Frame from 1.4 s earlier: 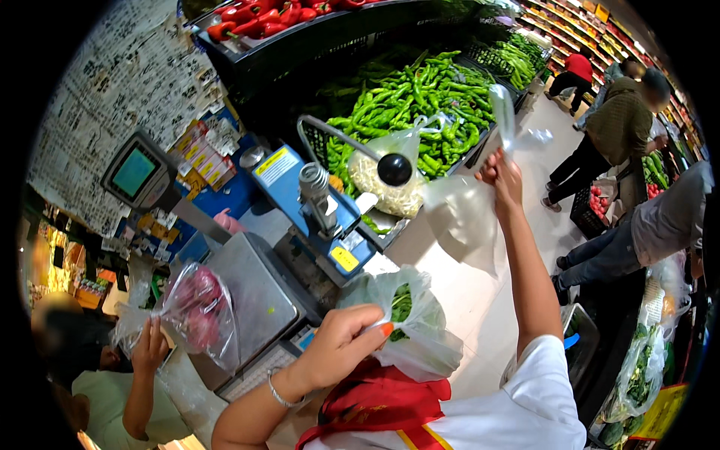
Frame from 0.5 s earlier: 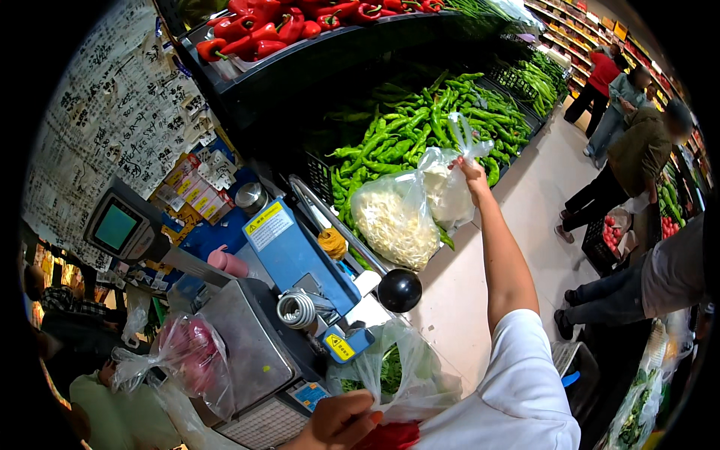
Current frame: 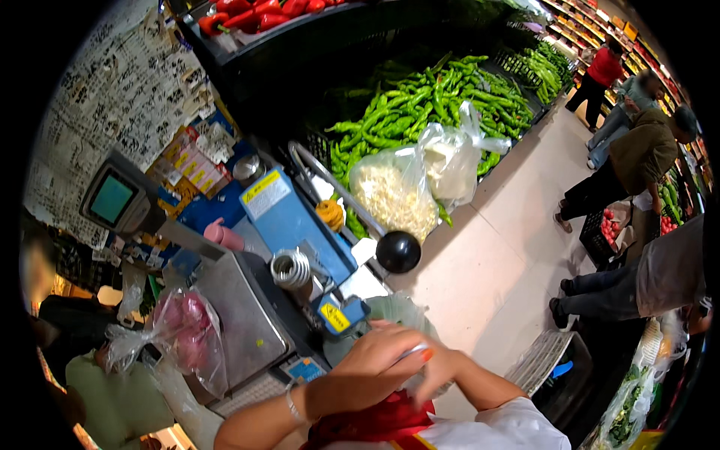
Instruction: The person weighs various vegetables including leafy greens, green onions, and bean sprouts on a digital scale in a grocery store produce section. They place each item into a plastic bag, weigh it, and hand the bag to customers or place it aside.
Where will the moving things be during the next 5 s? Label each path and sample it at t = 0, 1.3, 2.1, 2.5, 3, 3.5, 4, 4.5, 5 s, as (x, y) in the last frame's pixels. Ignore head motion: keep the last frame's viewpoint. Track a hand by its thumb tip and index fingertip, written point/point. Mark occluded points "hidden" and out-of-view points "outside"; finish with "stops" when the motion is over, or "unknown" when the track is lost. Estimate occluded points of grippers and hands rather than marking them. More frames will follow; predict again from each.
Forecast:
rounded bag of green vegetables: (394, 321) (341, 383) (302, 445) outside (186, 440) (157, 414) (127, 398) stops
bag sealer lever with black knob: (397, 252) (435, 339) (398, 250) stops
left hand: (428, 353)/(416, 352) (315, 310)/(327, 313) outside unknown
right hand: (399, 395)/(375, 348) (432, 329)/(428, 317) (458, 347)/(458, 337) (303, 391)/(299, 387) (334, 375)/(342, 344) (332, 366)/(339, 345) (339, 372)/(340, 349) (314, 368)/(337, 341) (307, 350)/(308, 350)

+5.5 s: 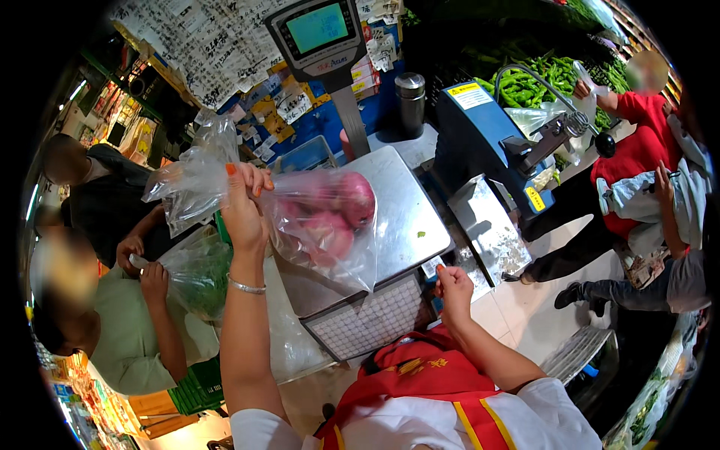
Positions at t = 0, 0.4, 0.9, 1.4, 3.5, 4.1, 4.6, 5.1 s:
bag of white tofu: (568, 126) (568, 126) (568, 126) (568, 126) (568, 126) (598, 183) (604, 251) (614, 321)
bag of red onions: (324, 216) (330, 228) (526, 353) (536, 275) (602, 290) (314, 393) (252, 343) hidden
white price sticker: (432, 268) hidden hidden hidden hidden hidden (248, 335) hidden
left hand: (230, 165)/(249, 184) (249, 171)/(263, 202) (540, 273)/(520, 286) (534, 236)/(535, 229) (591, 281)/(575, 293) outside (163, 346)/(163, 340) unknown
right hand: (440, 266)/(441, 273) (342, 245)/(348, 251) (482, 327)/(480, 273) (548, 251)/(551, 230) (620, 133)/(633, 139) (616, 141)/(608, 138) (642, 216)/(629, 210) (686, 284)/(679, 257)

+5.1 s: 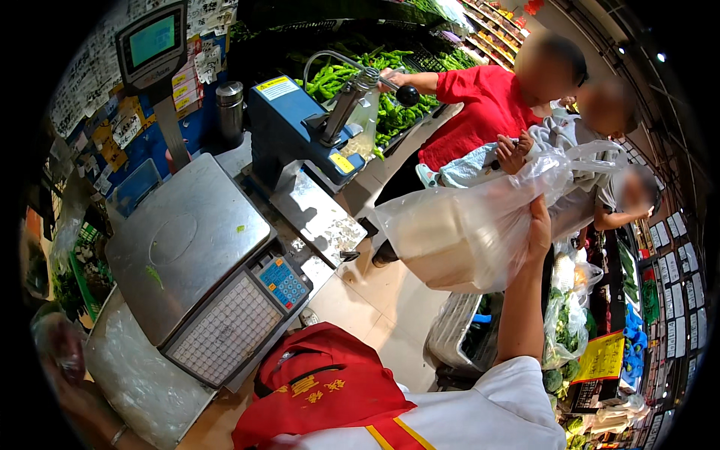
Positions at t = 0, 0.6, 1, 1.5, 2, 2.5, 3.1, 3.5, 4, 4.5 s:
bag of white tofu: (456, 238) (264, 346) (214, 310) (196, 285) (176, 227) (158, 233) (153, 224) stops
loose bag of leafy greens: hidden hidden (64, 312) (64, 312) (134, 279) (94, 369) (158, 374) (171, 376) stops
right hand: (538, 187)/(518, 168) (504, 266)/(470, 322) (437, 345)/(409, 359) (237, 175)/(254, 210) (199, 116)/(196, 131) (128, 166)/(127, 175) (136, 196)/(136, 174) (303, 201)/(293, 196) (301, 298)/(300, 266) (296, 299)/(297, 265)

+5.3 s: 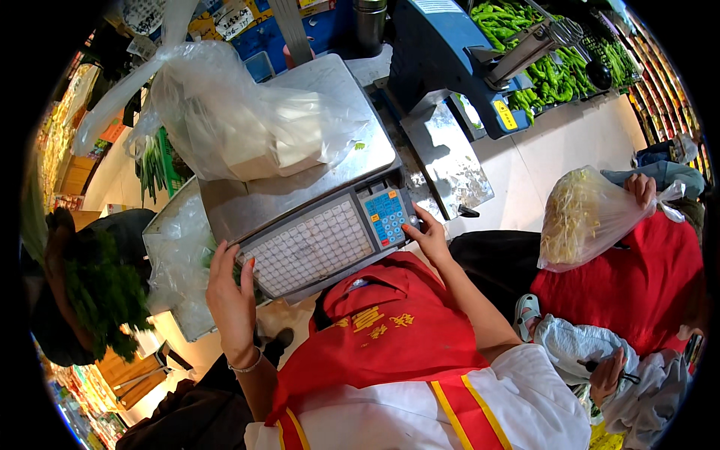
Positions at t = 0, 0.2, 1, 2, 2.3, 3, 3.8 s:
bag of white tofu: (253, 124) (253, 124) (253, 124) (268, 126) (269, 128) (269, 128) (453, 207)
white price sticker: hidden hidden hidden (369, 190) (368, 198) (339, 156) hidden
left hand: (247, 262)/(235, 249) (247, 262)/(235, 249) (230, 227)/(194, 202) (197, 61)/(220, 51) (206, 62)/(214, 45) (213, 28)/(217, 57) (553, 186)/(559, 136)
right hand: (403, 227)/(411, 202) (402, 221)/(411, 201) (382, 216)/(412, 200) (380, 185)/(380, 189) (376, 200)/(377, 203) (334, 163)/(358, 158) (491, 169)/(488, 147)

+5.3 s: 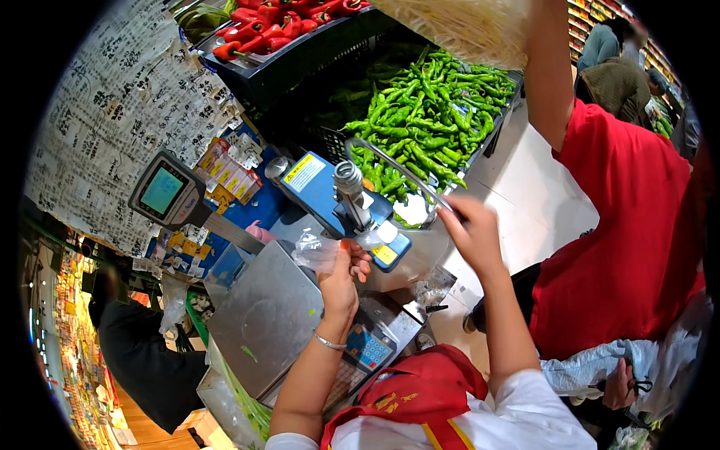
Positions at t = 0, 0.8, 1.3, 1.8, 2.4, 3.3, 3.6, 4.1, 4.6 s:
bag of white tofu: (407, 261) (405, 280) (462, 231) (452, 208) (441, 186) (453, 165) stops
bag of bean sprouts: (461, 25) (461, 25) (461, 25) (377, 174) (209, 339) (239, 326) (236, 329) (231, 337) (231, 337)
bag sealer lever with black knob: (464, 216) (425, 156) stops
left hand: (343, 243)/(357, 246) (408, 207)/(417, 217) (407, 207)/(329, 111) (262, 71)/(285, 77) (173, 327)/(176, 322) (200, 332)/(194, 321) (206, 338)/(195, 324) (206, 396)/(192, 381) (232, 409)/(223, 395)
right hand: (442, 211)/(443, 205) (421, 242)/(411, 225) (474, 190)/(466, 193) (477, 171)/(471, 178) (441, 135)/(437, 139) (482, 196)/(486, 186) (394, 333)/(395, 310) (388, 346)/(390, 319) (391, 340)/(390, 318)

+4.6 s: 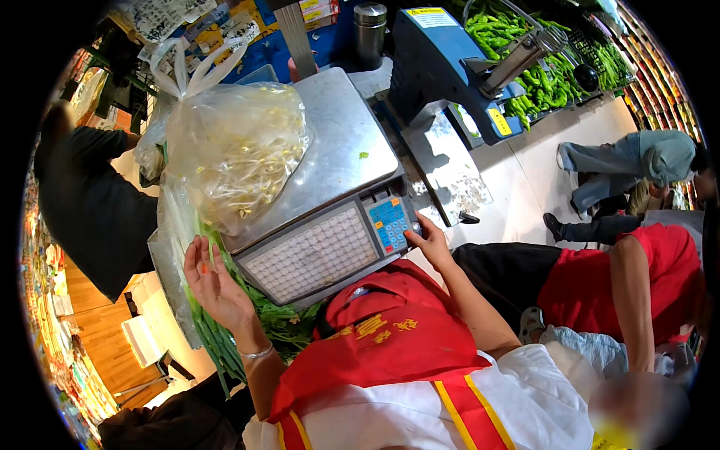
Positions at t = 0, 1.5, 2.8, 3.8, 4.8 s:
bag of bean sprouts: (240, 154) (245, 145) (490, 245) (463, 165) (502, 168)
bag sealer lever with black knob: (586, 78) (586, 78) (586, 78) (587, 81) (608, 70)
left hand: (202, 265)/(193, 243) (204, 79)/(216, 71) (567, 185)/(586, 172) (449, 109)/(454, 124) (530, 108)/(532, 119)
right hand: (407, 233)/(413, 210) (384, 191)/(385, 195) (501, 185)/(504, 171) (565, 88)/(554, 76) (556, 61)/(559, 62)

